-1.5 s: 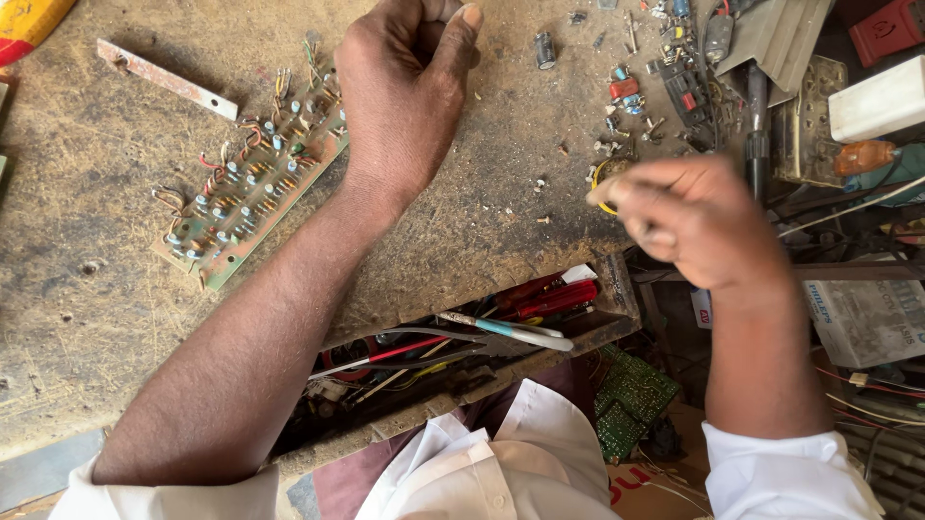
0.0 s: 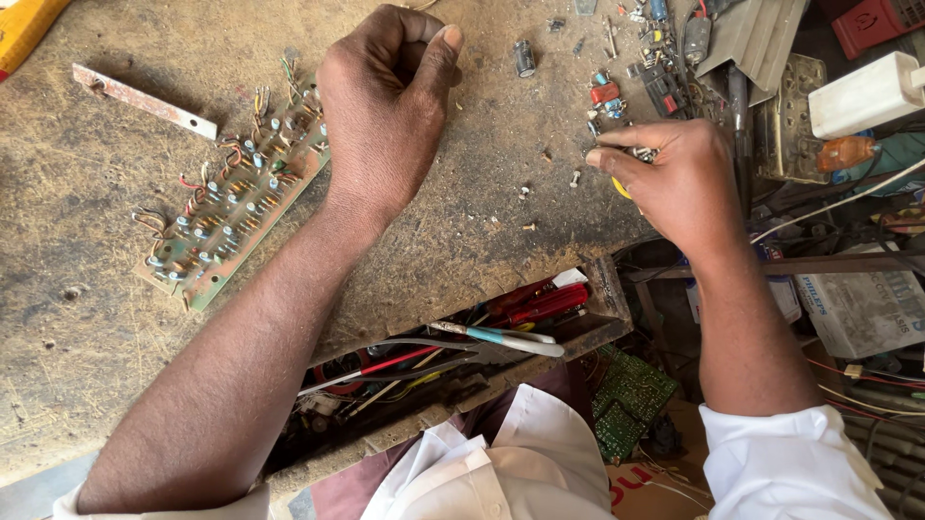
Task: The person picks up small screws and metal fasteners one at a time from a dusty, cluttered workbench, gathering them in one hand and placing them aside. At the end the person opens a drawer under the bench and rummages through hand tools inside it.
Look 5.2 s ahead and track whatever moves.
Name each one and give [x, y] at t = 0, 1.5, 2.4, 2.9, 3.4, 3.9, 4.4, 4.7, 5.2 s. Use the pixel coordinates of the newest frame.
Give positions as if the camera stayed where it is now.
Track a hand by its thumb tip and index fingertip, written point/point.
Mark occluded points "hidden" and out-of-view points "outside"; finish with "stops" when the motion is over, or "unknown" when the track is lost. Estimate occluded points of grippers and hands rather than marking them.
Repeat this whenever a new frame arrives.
small screws and metal fasteners: [645, 153] [606, 190] [650, 241] [675, 270] [623, 368] [614, 299] hidden hidden hidden
wooden tool drawer: [448, 368] [448, 368] [448, 368] [448, 368] [448, 368] [407, 327] [410, 316] [416, 318] [419, 368]
left hand: [451, 33]/[445, 44] [457, 29]/[447, 59] [450, 26]/[450, 62] [439, 8]/[437, 44] [392, 150]/[368, 163] [466, 352]/[444, 333] [456, 350]/[437, 321] [444, 363]/[443, 326] [371, 353]/[323, 335]
right hand: [592, 157]/[603, 138] [600, 167]/[586, 168] [558, 175]/[553, 172] [692, 212]/[689, 259] [635, 342]/[623, 353] [628, 280]/[610, 289] [529, 285]/[531, 283] [536, 292]/[541, 285] [546, 290]/[553, 290]

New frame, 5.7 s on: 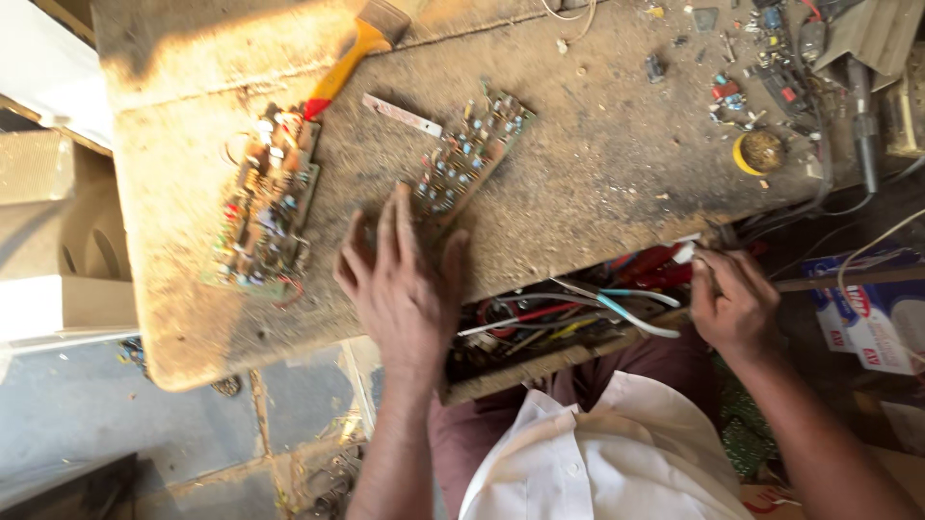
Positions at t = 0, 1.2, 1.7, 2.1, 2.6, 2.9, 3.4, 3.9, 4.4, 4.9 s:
grey metal transformer: hidden hidden hidden hidden [517, 182] [510, 197] [504, 221] [513, 213] [520, 213] [520, 236]
right hand: [703, 260]/[701, 252] [670, 275]/[665, 268] [663, 298]/[661, 285] [663, 285]/[660, 276] [663, 273]/[659, 265] [667, 273]/[663, 265] [671, 273]/[670, 264] [678, 268]/[685, 270] [703, 267]/[698, 260] [682, 263]/[678, 257]

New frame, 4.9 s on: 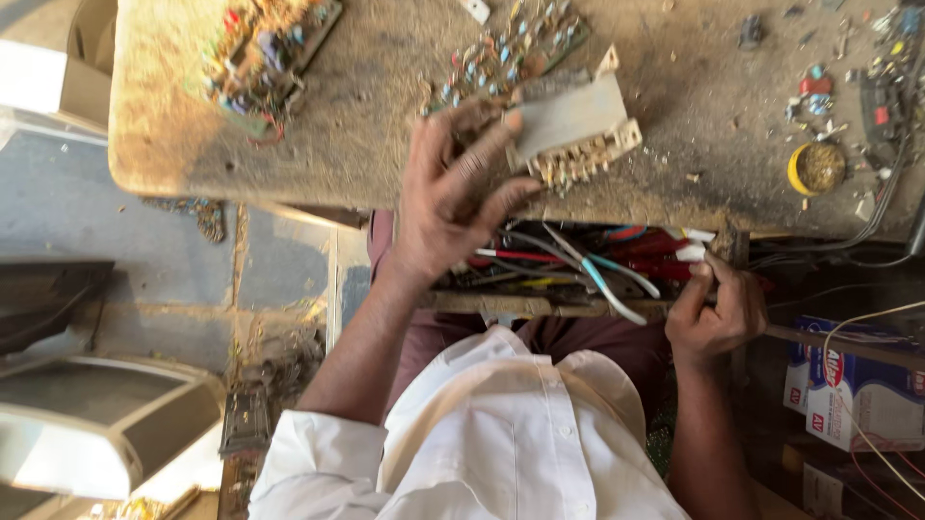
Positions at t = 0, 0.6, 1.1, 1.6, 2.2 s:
pliers with blue and white handles: [596, 269] [596, 269] [595, 270] [618, 249] [602, 246]
left hand: [533, 190]/[514, 116] [507, 269]/[503, 231] [507, 269]/[501, 241] [429, 244]/[390, 213] [438, 249]/[414, 218]
right hand: [710, 262]/[708, 256] [696, 262]/[691, 260] [622, 299]/[638, 263] [634, 278]/[631, 251] [652, 286]/[654, 273]

